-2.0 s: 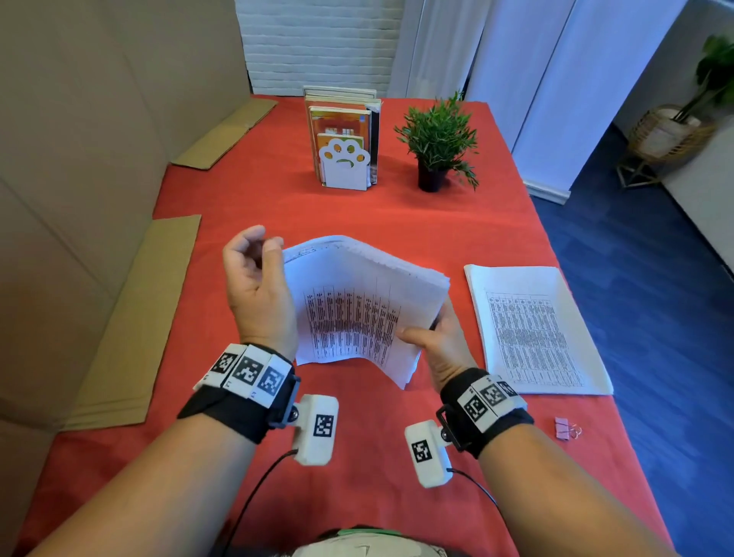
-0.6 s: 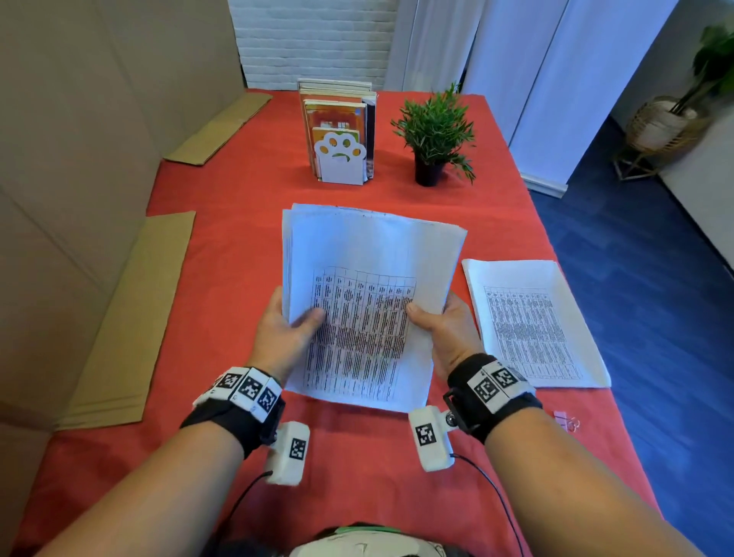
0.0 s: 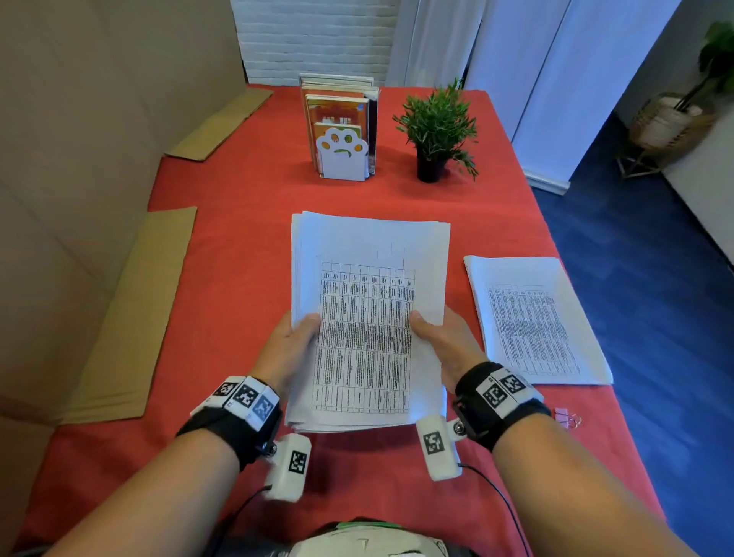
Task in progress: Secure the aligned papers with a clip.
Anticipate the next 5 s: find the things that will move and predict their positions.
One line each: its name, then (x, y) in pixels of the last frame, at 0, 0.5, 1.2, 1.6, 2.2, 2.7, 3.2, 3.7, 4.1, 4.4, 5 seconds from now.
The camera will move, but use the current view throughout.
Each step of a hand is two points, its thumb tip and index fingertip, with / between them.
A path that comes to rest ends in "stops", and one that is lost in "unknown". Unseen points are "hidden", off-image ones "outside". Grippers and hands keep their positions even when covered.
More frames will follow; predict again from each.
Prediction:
stack of printed papers: (367, 322) (370, 322) (391, 323) (406, 328) (394, 359) (365, 368) hidden hidden hidden hidden hidden
stack of printed papers: (533, 320) (533, 320) (533, 320) (533, 320) (534, 318) (478, 256) (372, 365) (381, 315) (392, 333) (380, 327) (372, 334)
left hand: (321, 310)/(321, 307) (319, 333)/(317, 316) (326, 356)/(344, 350) (373, 357)/(371, 349) (355, 373)/(348, 371) (320, 379)/(314, 376) (324, 375)/(311, 370) (325, 349)/(322, 322) (348, 332)/(325, 303) (349, 329)/(334, 304) (335, 319)/(336, 309)
right hand: (406, 314)/(406, 302) (410, 326)/(411, 308) (406, 343)/(408, 348) (530, 324)/(529, 310) (581, 352)/(591, 350) (535, 288)/(527, 275) (437, 386)/(424, 359) (437, 317)/(439, 297) (439, 339)/(448, 297) (463, 310)/(458, 226) (415, 301)/(389, 256)

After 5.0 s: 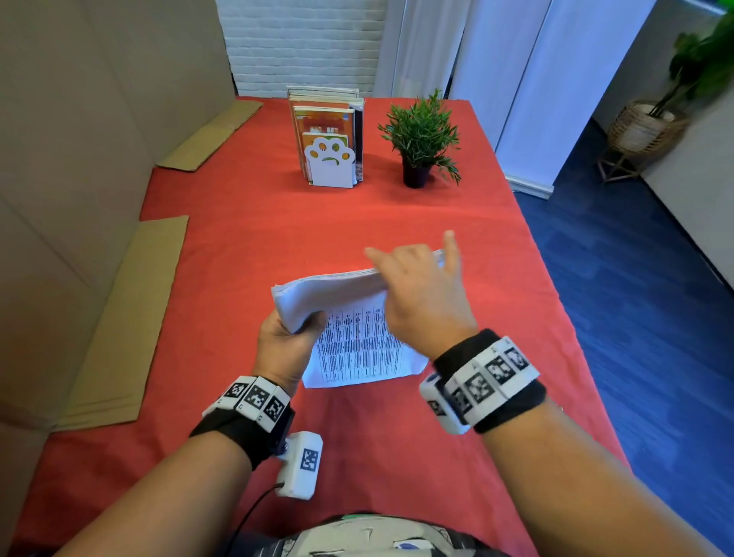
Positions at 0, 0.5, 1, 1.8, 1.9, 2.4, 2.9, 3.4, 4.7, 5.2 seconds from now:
stack of printed papers: (356, 325) (376, 321) (382, 327) (384, 402) (386, 402) (374, 412) (372, 413) (375, 415) (371, 409) (372, 410)
pink binder clip: (548, 408) (548, 408) (548, 408) (544, 406) (526, 391) (388, 395) (390, 397) (378, 345) (353, 330) (358, 327)
left hand: (324, 316)/(324, 306) (333, 310)/(327, 291) (339, 344)/(345, 335) (337, 402)/(325, 392) (336, 406)/(333, 407) (340, 414)/(331, 416) (339, 350)/(335, 331) (338, 345)/(337, 339) stops
right hand: (397, 296)/(373, 254) (436, 298)/(439, 287) (431, 335)/(435, 318) (548, 406)/(555, 413) (530, 388)/(534, 398) (392, 391)/(391, 397) (396, 394)/(388, 394) (382, 342)/(375, 343) (360, 326)/(358, 325) (366, 345)/(356, 316)

